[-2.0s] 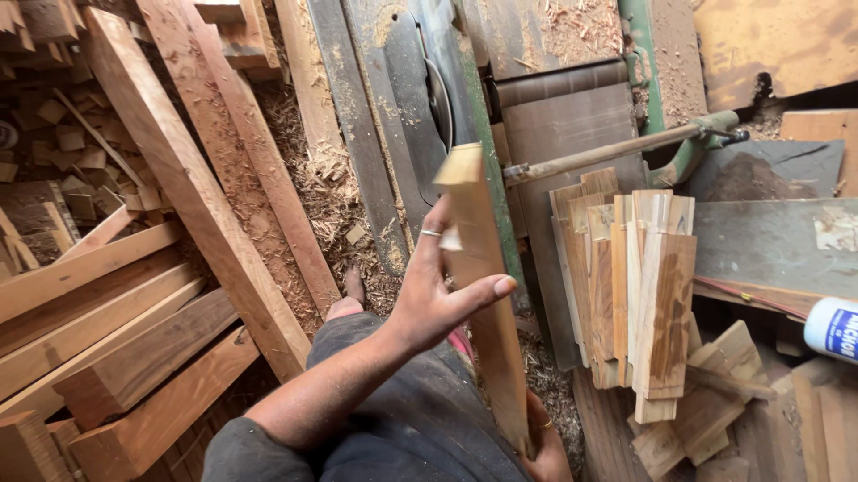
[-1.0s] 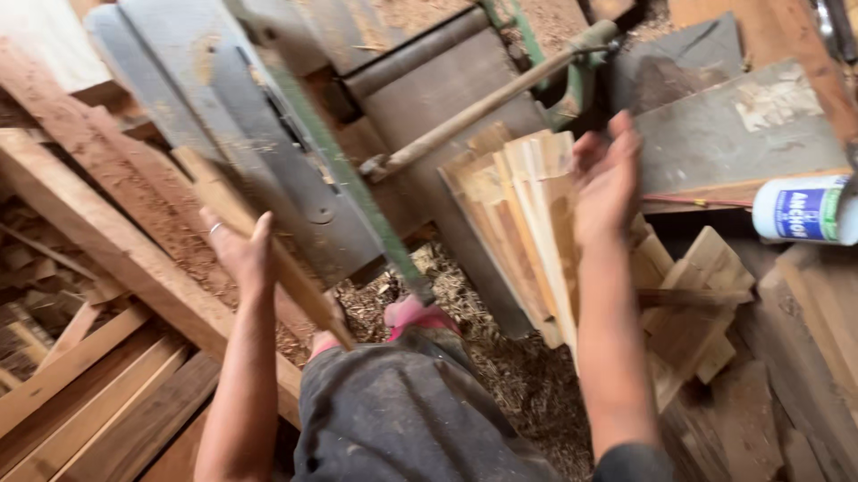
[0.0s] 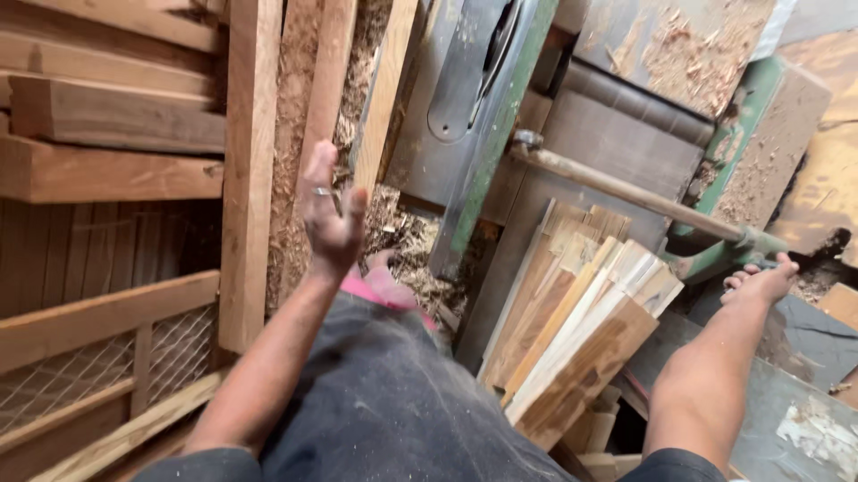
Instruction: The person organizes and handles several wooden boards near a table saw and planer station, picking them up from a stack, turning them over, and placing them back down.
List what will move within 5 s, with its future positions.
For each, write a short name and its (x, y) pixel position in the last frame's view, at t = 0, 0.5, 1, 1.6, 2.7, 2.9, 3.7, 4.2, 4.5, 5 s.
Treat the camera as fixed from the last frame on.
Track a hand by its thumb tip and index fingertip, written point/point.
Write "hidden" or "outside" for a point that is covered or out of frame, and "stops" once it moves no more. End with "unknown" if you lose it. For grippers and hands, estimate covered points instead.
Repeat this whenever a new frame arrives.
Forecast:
light brown wooden board with tenon ends: (385, 94) (385, 94) (385, 94) (385, 94) (385, 94) (385, 94) (385, 94) (385, 94) (385, 94) (401, 143)
left hand: (358, 185)/(326, 142) (387, 140)/(403, 180) (370, 128)/(387, 161) (419, 137)/(424, 168) (269, 196)/(283, 233) (287, 194)/(296, 231) (208, 239)/(227, 276) (225, 184)/(244, 214) (250, 85)/(270, 107) (353, 191)/(383, 133)
right hand: (807, 255)/(781, 243) (822, 249)/(792, 235) (817, 246)/(789, 238) (798, 215)/(773, 217) (846, 188)/(825, 193) (753, 199)/(758, 208) (749, 250)/(760, 272) (773, 266)/(792, 269) (422, 268)/(435, 242) (365, 246)/(402, 211)

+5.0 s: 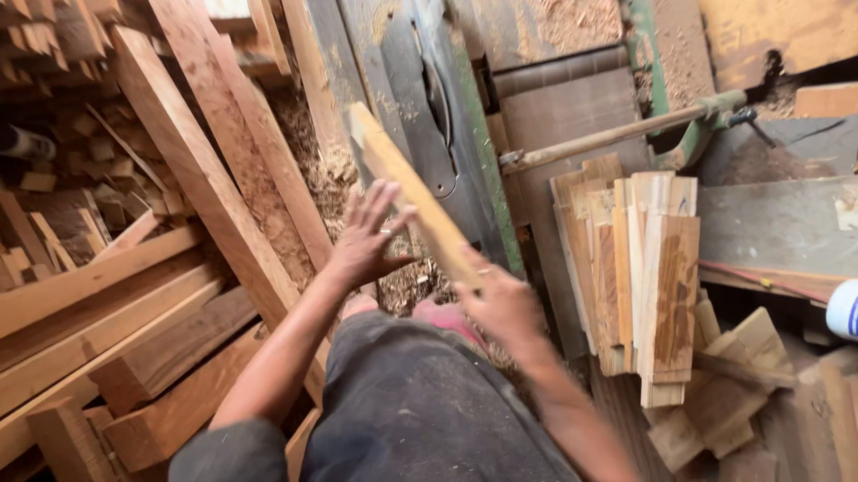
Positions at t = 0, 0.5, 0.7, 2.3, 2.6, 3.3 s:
light brown wooden board with tenon ends: (416, 201) (498, 209) (491, 173) (484, 153) (484, 152) (491, 130)
left hand: (415, 260)/(413, 206) (501, 253)/(484, 180) (506, 227)/(470, 159) (507, 236)/(476, 172) (506, 233)/(477, 169) (508, 208)/(475, 144)
right hand: (460, 289)/(465, 246) (542, 196)/(560, 172) (541, 147)/(557, 115) unknown

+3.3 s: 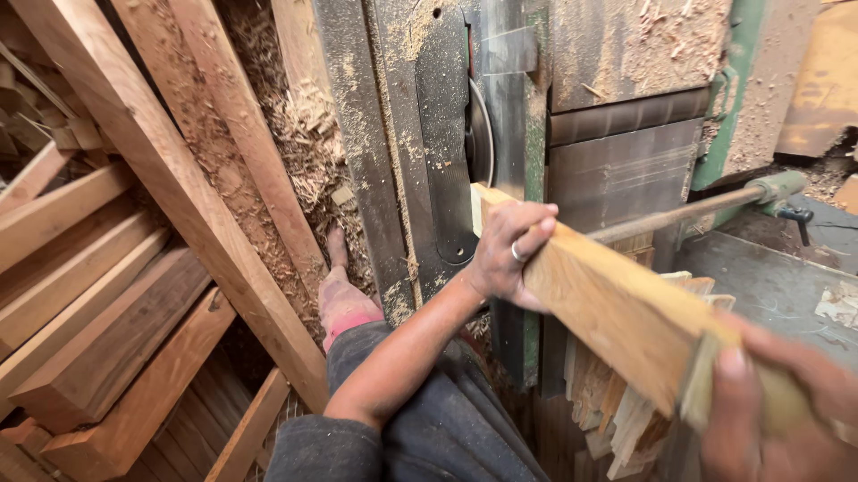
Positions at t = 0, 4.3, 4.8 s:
light brown wooden board with tenon ends: (610, 301) (640, 273) (650, 276)
left hand: (567, 303)/(550, 221) (583, 252)/(588, 157) (577, 221)/(603, 150)
right hand: (729, 386)/(753, 378) (842, 390)/(823, 357) (835, 436)/(838, 426)

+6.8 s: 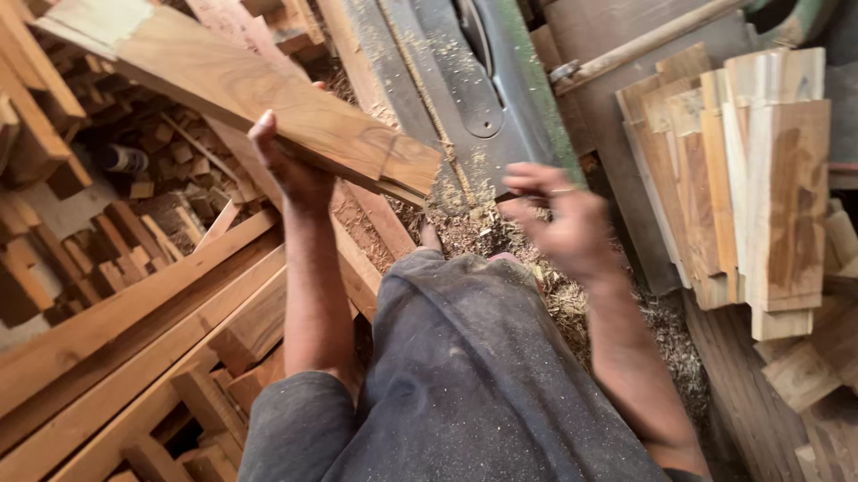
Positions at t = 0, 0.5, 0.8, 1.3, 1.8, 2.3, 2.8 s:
light brown wooden board with tenon ends: (255, 100) (321, 143) (353, 164) (344, 136) (578, 121) (586, 101) (616, 156)
left hand: (265, 116)/(295, 81) (338, 152)/(357, 140) (370, 173)/(382, 175) (356, 155)/(363, 143) (541, 118)/(539, 97) (577, 139)/(522, 77) (572, 145)/(522, 83)
right hand: (508, 206)/(515, 175) (427, 249)/(423, 195) (437, 266)/(432, 216) (473, 227)/(471, 193) (635, 96)/(701, 8) (681, 44)/(706, 23) (799, 162)/(811, 168)

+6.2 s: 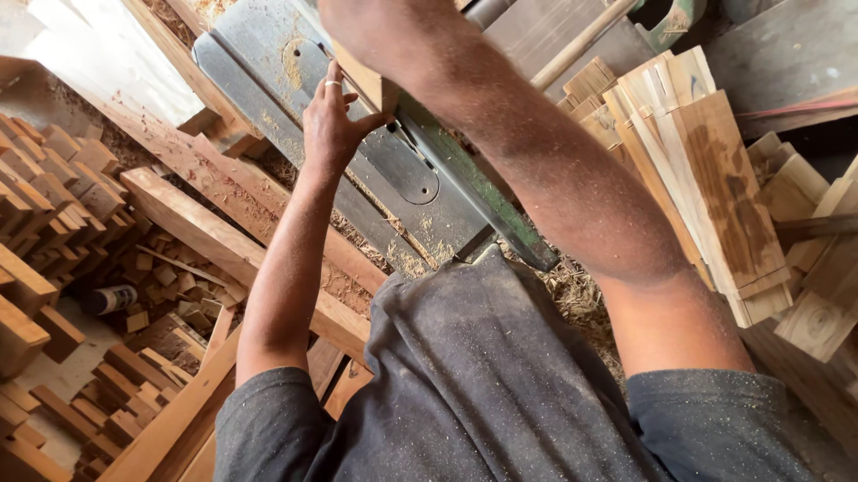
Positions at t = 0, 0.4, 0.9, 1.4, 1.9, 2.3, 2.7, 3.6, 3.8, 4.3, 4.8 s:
light brown wooden board with tenon ends: (365, 70) (373, 38) (466, 228) (452, 261) (447, 276) (412, 241) (416, 237) (358, 206) (373, 197) (466, 119) (712, 139)
left hand: (393, 120)/(329, 56) (379, 97)/(309, 18) (290, 102)/(308, 116) (362, 196)/(319, 165) (310, 224)/(300, 202) (285, 240)/(299, 231) (282, 228)/(300, 221) (201, 209)/(208, 193) (141, 274)/(144, 282) (271, 269)/(280, 274) (342, 197)/(338, 188)

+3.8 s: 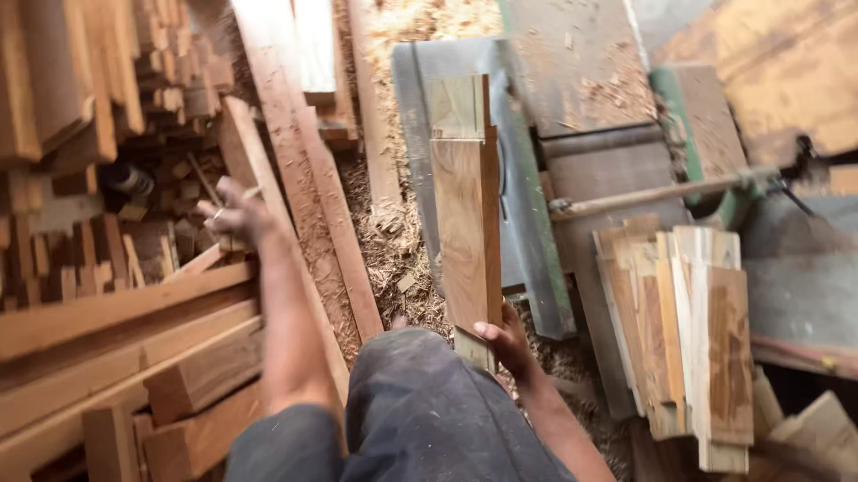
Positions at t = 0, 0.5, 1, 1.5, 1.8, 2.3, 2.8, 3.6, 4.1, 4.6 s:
light brown wooden board with tenon ends: (466, 221) (589, 201) (747, 312) (725, 286) (700, 267) (739, 304) (691, 271) (679, 289) (687, 279) (697, 279)
wooden board with dark brown patches: (727, 355) (727, 355) (727, 355) (743, 346) (752, 341) (766, 333) (702, 281) hidden hidden hidden
left hand: (229, 178)/(218, 186) (330, 235)/(333, 244) (453, 207)/(449, 199) (562, 293)/(561, 283) (589, 309)/(585, 298) (579, 311)/(573, 301) (586, 320)/(570, 306) (648, 309)/(595, 304) (651, 313)/(604, 312) (674, 332)/(611, 315)
right hand: (477, 329)/(472, 294) (557, 344)/(586, 300) (700, 407)/(749, 407) (670, 354)/(751, 329) (663, 348)/(734, 301) (710, 381)/(768, 338) (676, 330)/(711, 296) (692, 285)/(688, 275) (705, 289)/(690, 284) (710, 303)/(695, 301)

